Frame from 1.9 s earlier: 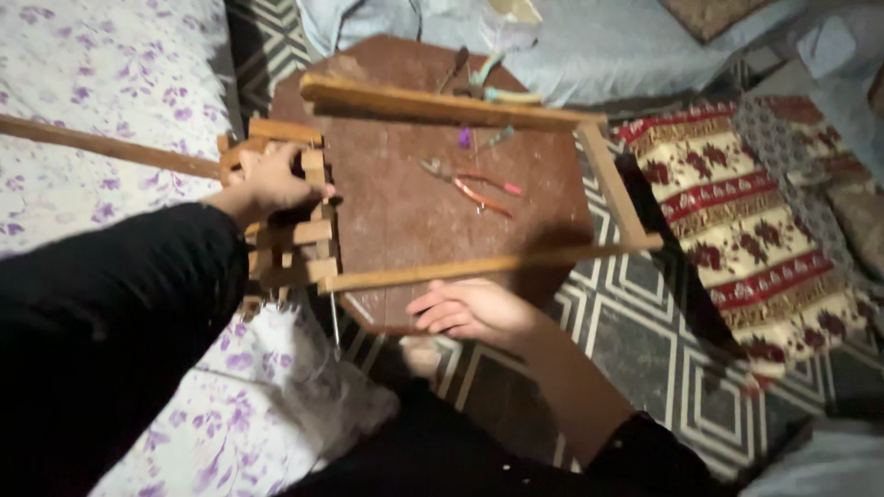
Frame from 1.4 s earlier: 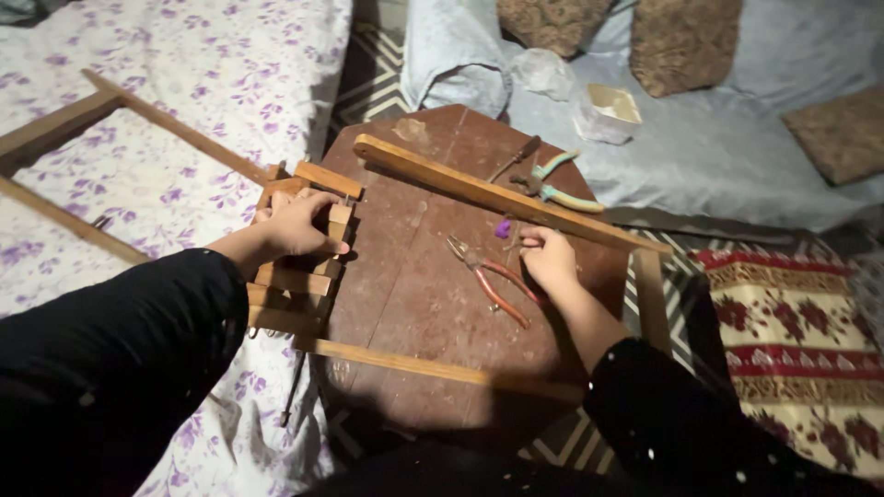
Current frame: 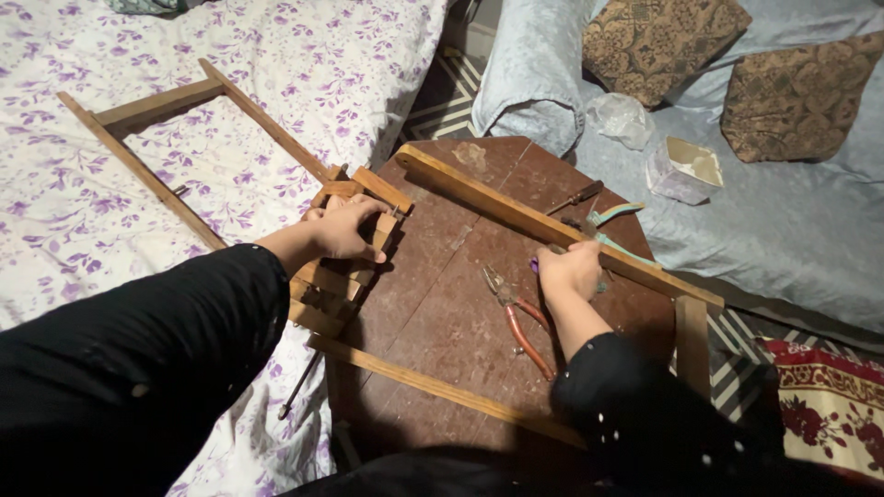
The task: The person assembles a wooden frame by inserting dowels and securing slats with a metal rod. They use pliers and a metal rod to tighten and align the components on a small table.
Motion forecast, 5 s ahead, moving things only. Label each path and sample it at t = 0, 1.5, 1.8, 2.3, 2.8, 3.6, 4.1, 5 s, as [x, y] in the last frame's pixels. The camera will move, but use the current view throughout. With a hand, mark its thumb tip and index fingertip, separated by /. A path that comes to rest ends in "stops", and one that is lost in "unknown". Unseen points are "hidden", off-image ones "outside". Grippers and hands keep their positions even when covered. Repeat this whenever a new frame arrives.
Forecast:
slatted wooden folding frame: [334, 265] [340, 266] [339, 267] [328, 249] [332, 255] [327, 250] [335, 245] [327, 246]
long metal rod: [301, 384] [301, 384] [301, 384] [301, 384] [301, 384] [301, 384] [301, 384] [300, 361]
left hand: [379, 263]/[388, 216] [380, 268]/[388, 215] [383, 263]/[383, 200] [380, 268]/[294, 243] [395, 294]/[377, 223] [380, 281]/[387, 231] [379, 271]/[389, 221] [392, 272]/[390, 212]
right hand: [541, 250]/[575, 250] [411, 204]/[411, 195] [410, 207]/[409, 198] [400, 211]/[397, 200] [412, 225]/[407, 211] [412, 231]/[414, 205] [334, 398]/[336, 412] [281, 385]/[281, 382]

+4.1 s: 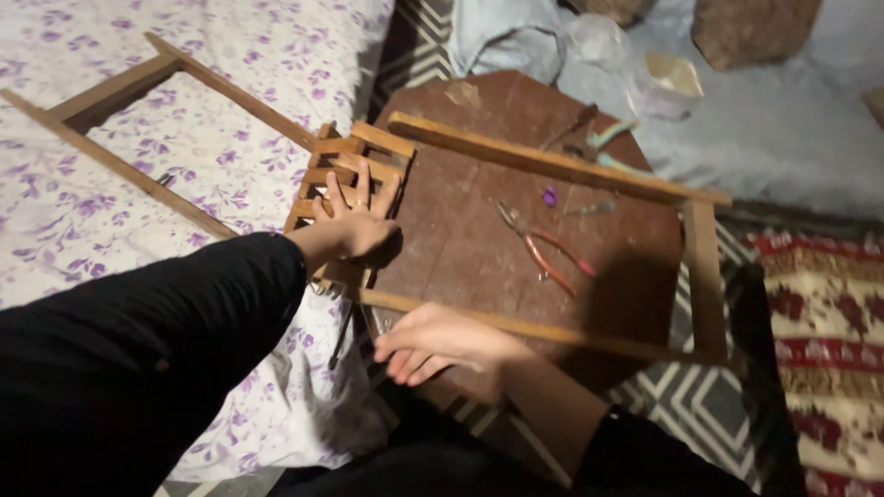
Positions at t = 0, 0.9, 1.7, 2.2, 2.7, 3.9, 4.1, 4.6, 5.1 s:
slatted wooden folding frame: [348, 210] [342, 212] [340, 205] [335, 207] [330, 213] [348, 209] [352, 206] [340, 201] [351, 199]
left hand: [395, 228]/[394, 178] [410, 224]/[395, 169] [418, 227]/[393, 165] [415, 226]/[387, 166] [402, 234]/[383, 172] [387, 170]/[399, 147] [396, 155]/[401, 139] [402, 139]/[403, 142] [400, 113]/[393, 132]
right hand: [386, 343]/[387, 357] [328, 346]/[326, 344] [327, 345]/[331, 346] [338, 345]/[331, 344] [317, 347]/[319, 352] [341, 347]/[330, 348] [341, 342]/[330, 342] [333, 350]/[327, 352] [349, 352]/[342, 356]

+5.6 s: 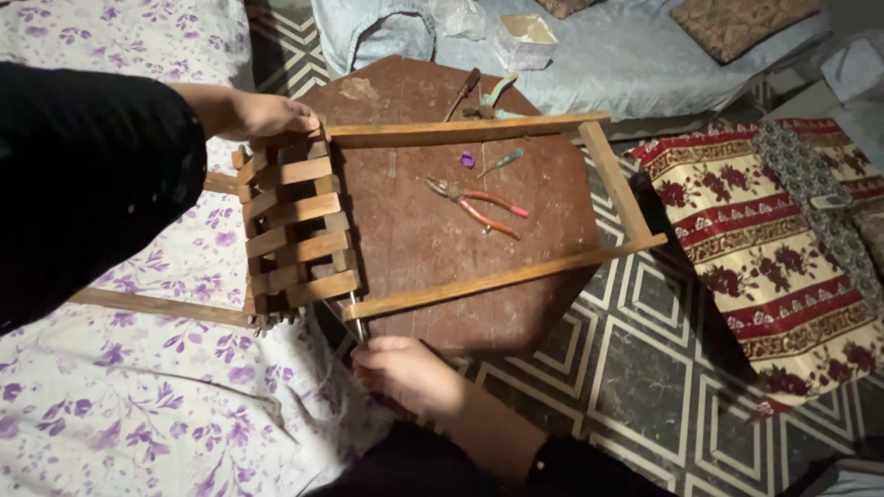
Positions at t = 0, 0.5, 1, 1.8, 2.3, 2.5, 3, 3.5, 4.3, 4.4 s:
slatted wooden folding frame: [298, 221] [291, 225] [311, 219] [314, 219] [316, 221] [315, 222] [320, 228] [317, 227] [297, 215] [298, 218]
long metal rod: [359, 327] [357, 330] [366, 325] [365, 321] [348, 323] [345, 323] [355, 320] [353, 316] [319, 310] [319, 310]
left hand: [322, 123]/[329, 140] [320, 128]/[320, 147] [329, 130]/[319, 147] [325, 145]/[330, 147] [326, 152]/[329, 148] [325, 151]/[334, 136] [333, 156]/[330, 121] [323, 151]/[323, 126] [316, 163]/[323, 123] [317, 175]/[309, 120]
right hand: [358, 355]/[355, 359] [359, 369]/[356, 360] [366, 351]/[374, 337] [387, 338]/[367, 351] [352, 351]/[359, 346] [353, 342]/[351, 345] [379, 315]/[344, 324] [371, 321]/[349, 326] [361, 329]/[346, 329] [377, 327]/[361, 331]

